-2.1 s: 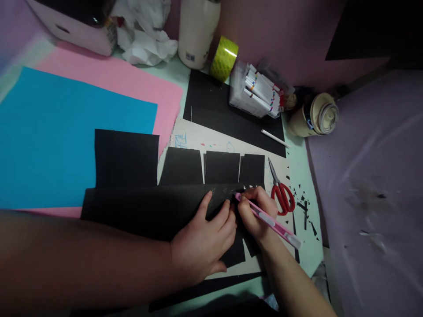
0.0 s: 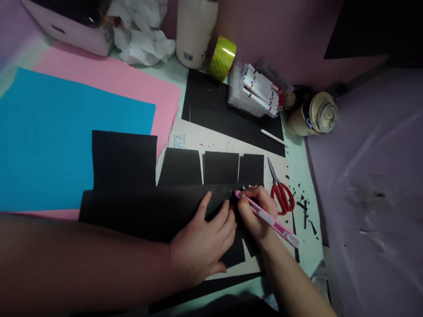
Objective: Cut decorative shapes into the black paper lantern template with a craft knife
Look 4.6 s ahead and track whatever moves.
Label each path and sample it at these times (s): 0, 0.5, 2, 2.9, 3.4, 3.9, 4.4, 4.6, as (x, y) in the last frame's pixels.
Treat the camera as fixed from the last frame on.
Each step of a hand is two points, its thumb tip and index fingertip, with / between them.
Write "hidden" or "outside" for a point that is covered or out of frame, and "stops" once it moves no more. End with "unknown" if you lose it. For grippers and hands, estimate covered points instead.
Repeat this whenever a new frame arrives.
pink craft knife: (267, 218) (283, 191) (267, 184) stops
right hand: (242, 195)/(244, 200) (256, 190)/(255, 181) (243, 192)/(246, 191) stops

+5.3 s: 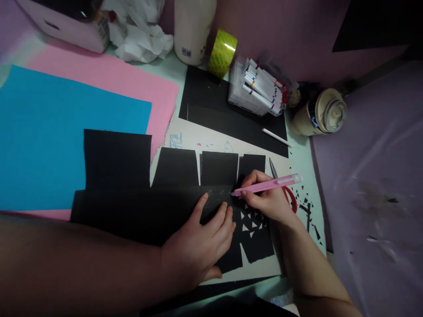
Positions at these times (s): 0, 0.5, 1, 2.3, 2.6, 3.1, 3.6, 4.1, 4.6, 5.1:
pink craft knife: (267, 185) (268, 185) (273, 183) (272, 206) (275, 210) (268, 219) (266, 217) (267, 217) (268, 216) (271, 217)
right hand: (241, 192)/(245, 192) (241, 191)/(247, 190) (245, 185)/(251, 186) (247, 194)/(245, 191) (249, 196)/(247, 197) (243, 205)/(241, 206) (241, 205)/(238, 203) (241, 204)/(238, 202) (242, 203)/(241, 204) (244, 202)/(244, 204)

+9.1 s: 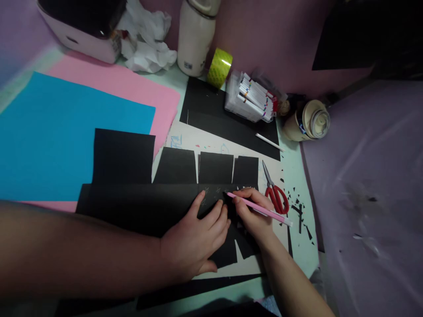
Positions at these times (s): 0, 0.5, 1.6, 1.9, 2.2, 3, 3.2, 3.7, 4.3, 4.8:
pink craft knife: (259, 209) (260, 210) (260, 211) (259, 209) (260, 211) (267, 206) (266, 205) (263, 205) (263, 206) (269, 205)
right hand: (236, 197)/(234, 198) (237, 199)/(235, 200) (236, 199)/(234, 200) (236, 198)/(233, 198) (237, 199)/(235, 200) (243, 195)/(241, 193) (241, 194)/(240, 193) (239, 193)/(237, 190) (240, 195)/(238, 194) (245, 193)/(246, 188)

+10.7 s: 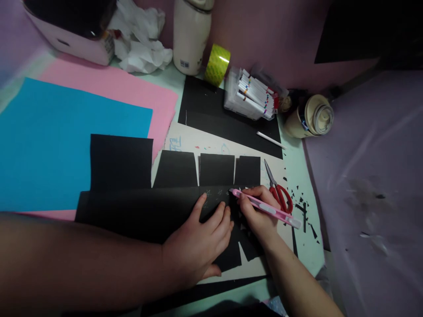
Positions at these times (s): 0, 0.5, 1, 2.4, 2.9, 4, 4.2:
pink craft knife: (266, 208) (264, 206) (264, 206) (269, 219) (270, 200) (267, 204) (266, 206)
left hand: (225, 270)/(233, 225) (224, 271)/(233, 226) (225, 271)/(233, 225) (224, 272)/(233, 226) (221, 272)/(236, 228) (217, 167)/(211, 162) (216, 170)/(214, 156)
right hand: (242, 194)/(244, 197) (241, 193)/(242, 197) (241, 193)/(242, 197) (245, 200)/(246, 204) (250, 186)/(251, 189) (248, 194)/(246, 197) (247, 196)/(246, 199)

